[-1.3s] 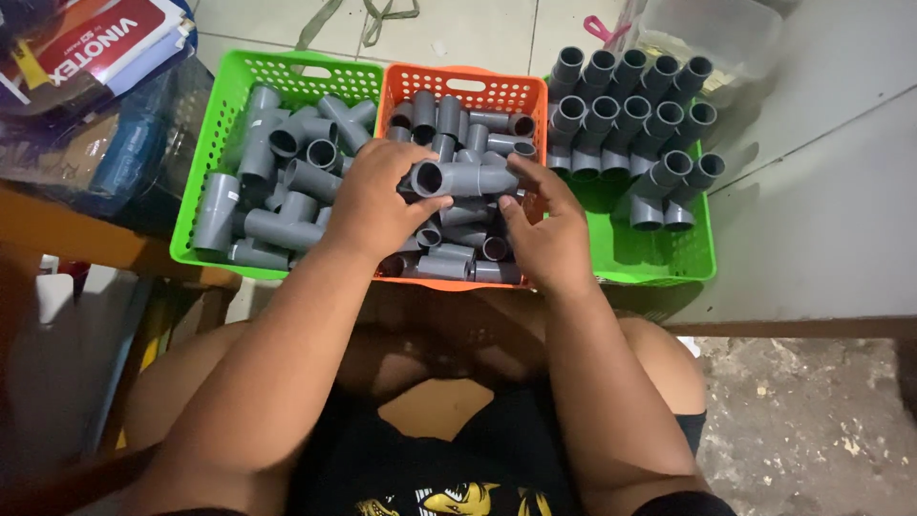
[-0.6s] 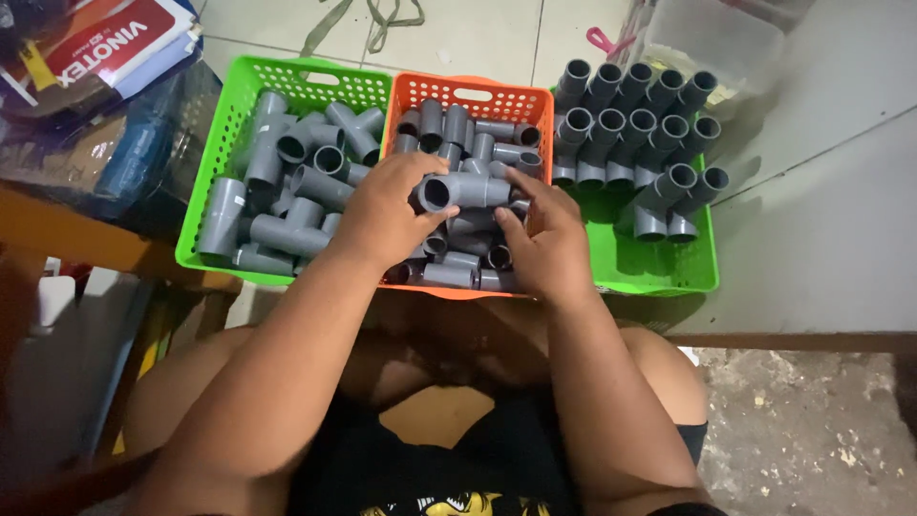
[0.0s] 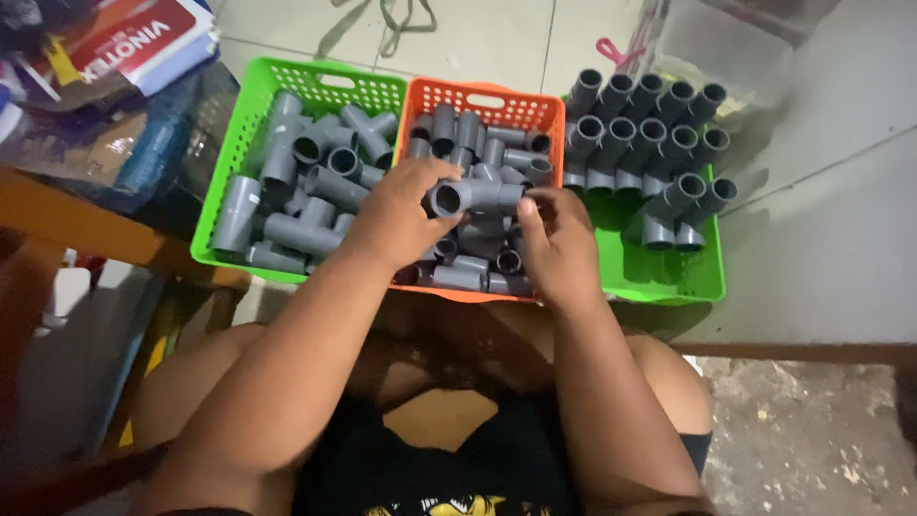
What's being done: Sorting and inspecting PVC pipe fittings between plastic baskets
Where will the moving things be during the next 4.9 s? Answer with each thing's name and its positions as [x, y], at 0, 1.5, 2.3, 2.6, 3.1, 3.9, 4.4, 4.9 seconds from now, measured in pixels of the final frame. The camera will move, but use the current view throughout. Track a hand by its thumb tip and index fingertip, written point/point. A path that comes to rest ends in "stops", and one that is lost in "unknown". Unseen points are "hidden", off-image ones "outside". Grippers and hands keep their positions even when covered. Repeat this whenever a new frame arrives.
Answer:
right hand: [520, 207]/[527, 188] [513, 216]/[529, 174] [525, 208]/[542, 172] [520, 214]/[534, 175] [517, 219]/[524, 183] [520, 223]/[520, 185] [515, 210]/[529, 185] [511, 218]/[528, 179]

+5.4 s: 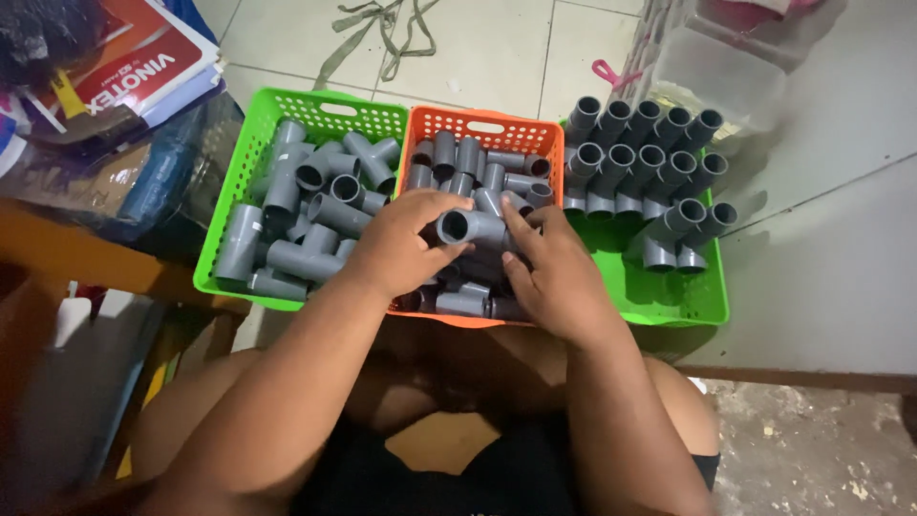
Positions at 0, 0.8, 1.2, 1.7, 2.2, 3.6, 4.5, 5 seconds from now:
right hand: [507, 256]/[500, 203] [512, 233]/[511, 197] [513, 239]/[517, 197] [509, 244]/[511, 197] [523, 237]/[529, 193] [514, 233]/[510, 201] [517, 239]/[522, 203] [516, 249]/[520, 210]

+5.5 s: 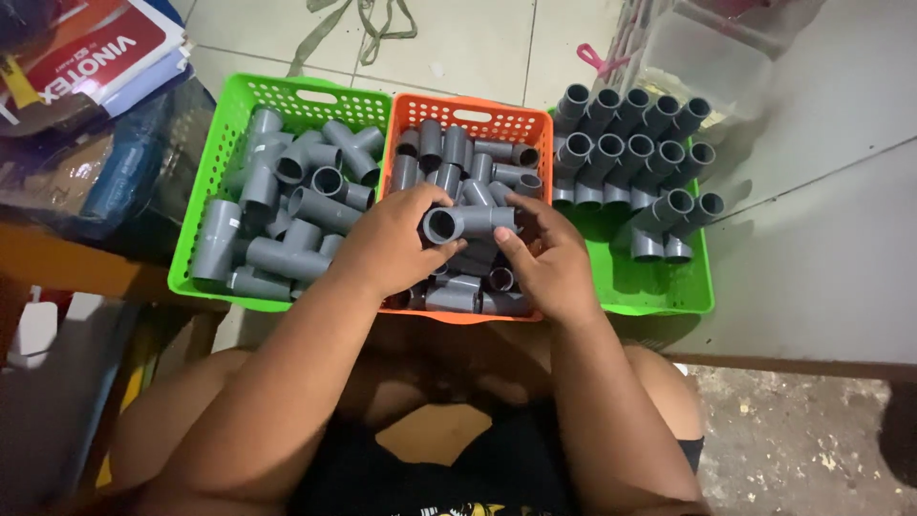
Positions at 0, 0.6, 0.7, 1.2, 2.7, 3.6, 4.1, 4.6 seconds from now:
left hand: [453, 248]/[447, 203] [449, 247]/[459, 203] [450, 248]/[460, 204] [449, 244]/[460, 205] [445, 232]/[459, 203] [450, 233]/[460, 201] stops

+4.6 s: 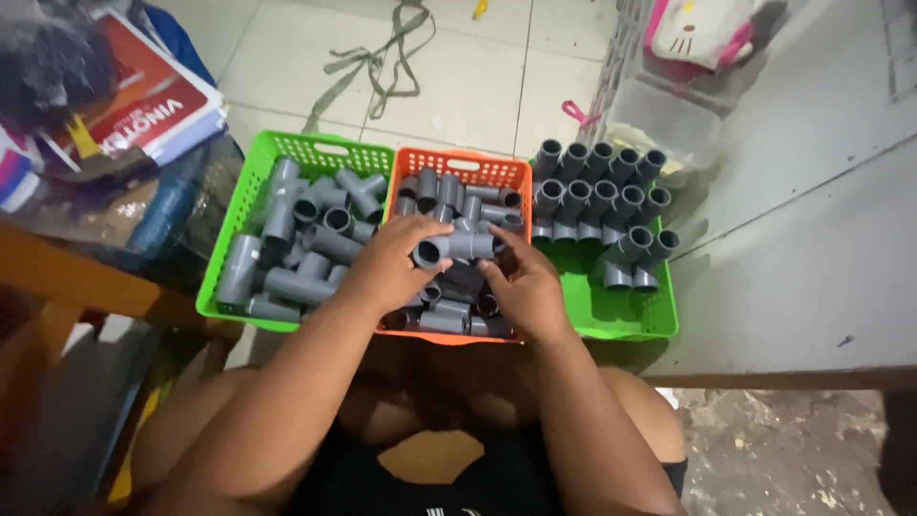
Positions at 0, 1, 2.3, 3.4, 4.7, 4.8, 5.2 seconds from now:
right hand: [482, 269]/[487, 229] [485, 259]/[486, 223] [496, 252]/[500, 217] [491, 256]/[500, 219] [497, 251]/[496, 220] [490, 257]/[497, 219] [488, 256]/[494, 220]

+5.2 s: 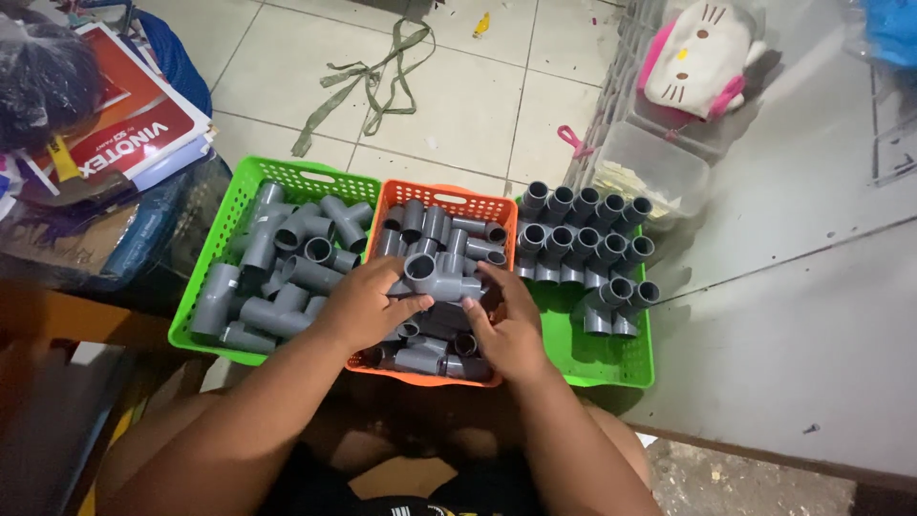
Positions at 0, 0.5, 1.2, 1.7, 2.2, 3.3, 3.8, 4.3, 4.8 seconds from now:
left hand: [434, 301]/[422, 274] [428, 301]/[414, 276] [429, 305]/[415, 276] [429, 302]/[412, 275] [431, 302]/[415, 275] [432, 303]/[415, 275] [418, 295]/[405, 272] [424, 290]/[403, 286] [430, 292]/[397, 294]
right hand: [471, 300]/[479, 264] [482, 299]/[484, 266] [476, 300]/[487, 264] [474, 304]/[491, 264] [467, 303]/[487, 259] [468, 298]/[480, 284] stops

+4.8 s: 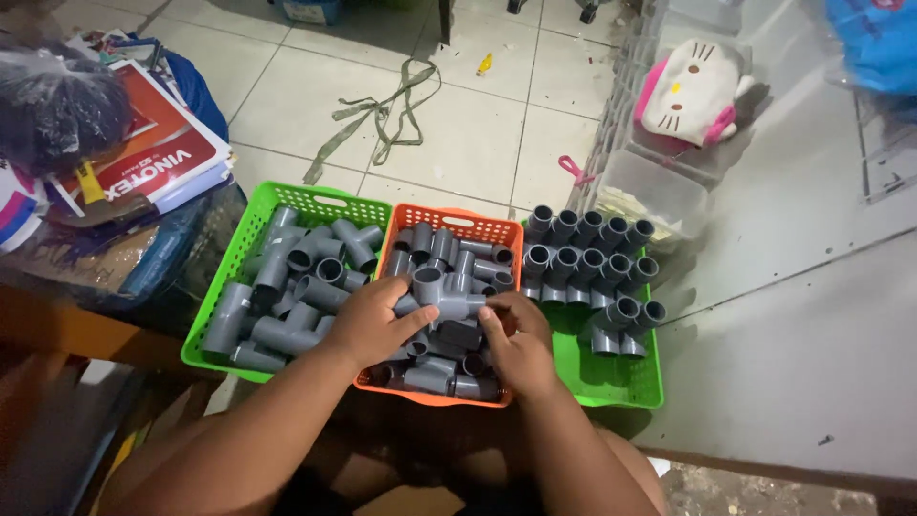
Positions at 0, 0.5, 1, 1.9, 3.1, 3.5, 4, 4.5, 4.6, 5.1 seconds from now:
left hand: [440, 306]/[407, 309] [443, 308]/[410, 306] [441, 312]/[427, 281] [447, 319]/[419, 305] [439, 316]/[416, 297] [441, 318]/[409, 309] [436, 315]/[410, 302] [436, 318]/[415, 298] stops
right hand: [484, 308]/[484, 305] [491, 308]/[485, 305] [484, 314]/[487, 316] [495, 311]/[493, 289] [491, 315]/[491, 289] [486, 318]/[487, 286] [476, 323]/[488, 287] [481, 323]/[488, 290] [474, 328]/[486, 289] [494, 318]/[487, 289]

